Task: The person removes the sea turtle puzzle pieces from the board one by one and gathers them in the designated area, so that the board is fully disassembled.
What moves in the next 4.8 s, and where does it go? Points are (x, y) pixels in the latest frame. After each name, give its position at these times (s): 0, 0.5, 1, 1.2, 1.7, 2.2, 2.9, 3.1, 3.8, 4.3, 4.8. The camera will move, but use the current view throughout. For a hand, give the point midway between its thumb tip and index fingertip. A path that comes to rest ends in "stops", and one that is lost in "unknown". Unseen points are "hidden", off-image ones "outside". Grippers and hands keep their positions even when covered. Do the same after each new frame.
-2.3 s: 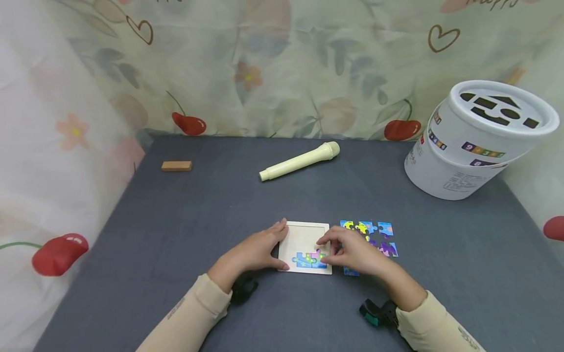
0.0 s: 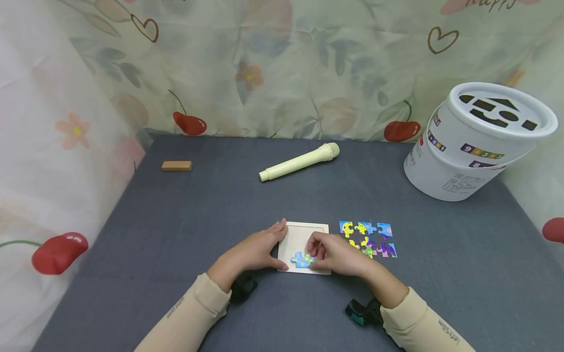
blue puzzle piece with a yellow-green patch: (302, 260) (302, 260) (302, 260) (302, 259) (304, 261) (327, 261) (362, 263) (367, 266) (373, 269) stops
right hand: (309, 256) (306, 257) (307, 255) (307, 254) (309, 254) (331, 254) (364, 257) (370, 258) (375, 261) stops

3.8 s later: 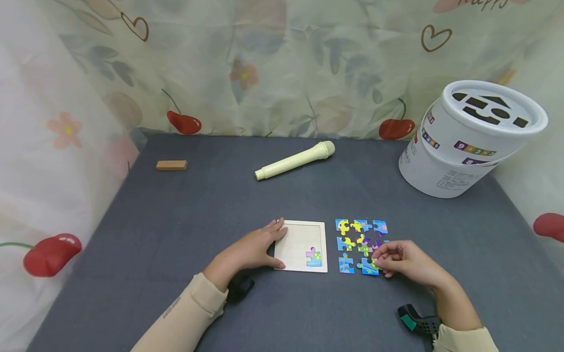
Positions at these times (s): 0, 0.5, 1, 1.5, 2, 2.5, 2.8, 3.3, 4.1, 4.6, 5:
right hand: (371, 259) (368, 259) (370, 259) (370, 258) (370, 258) (368, 266) (368, 265) (356, 253) (312, 249) stops

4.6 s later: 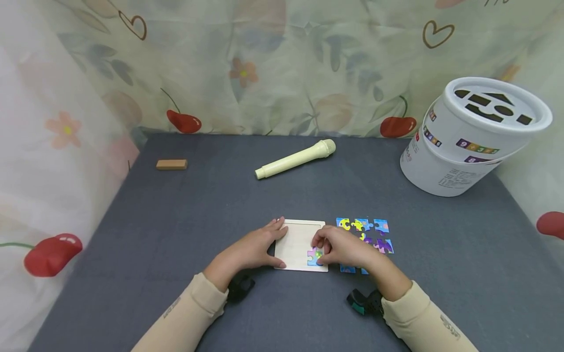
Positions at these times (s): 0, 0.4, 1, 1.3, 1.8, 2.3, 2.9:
pink, green and blue corner puzzle piece: (315, 257) (314, 257) (322, 256) (341, 258) (371, 261) (390, 265) hidden
right hand: (314, 252) (314, 252) (320, 248) (339, 250) (368, 251) (386, 254) unknown

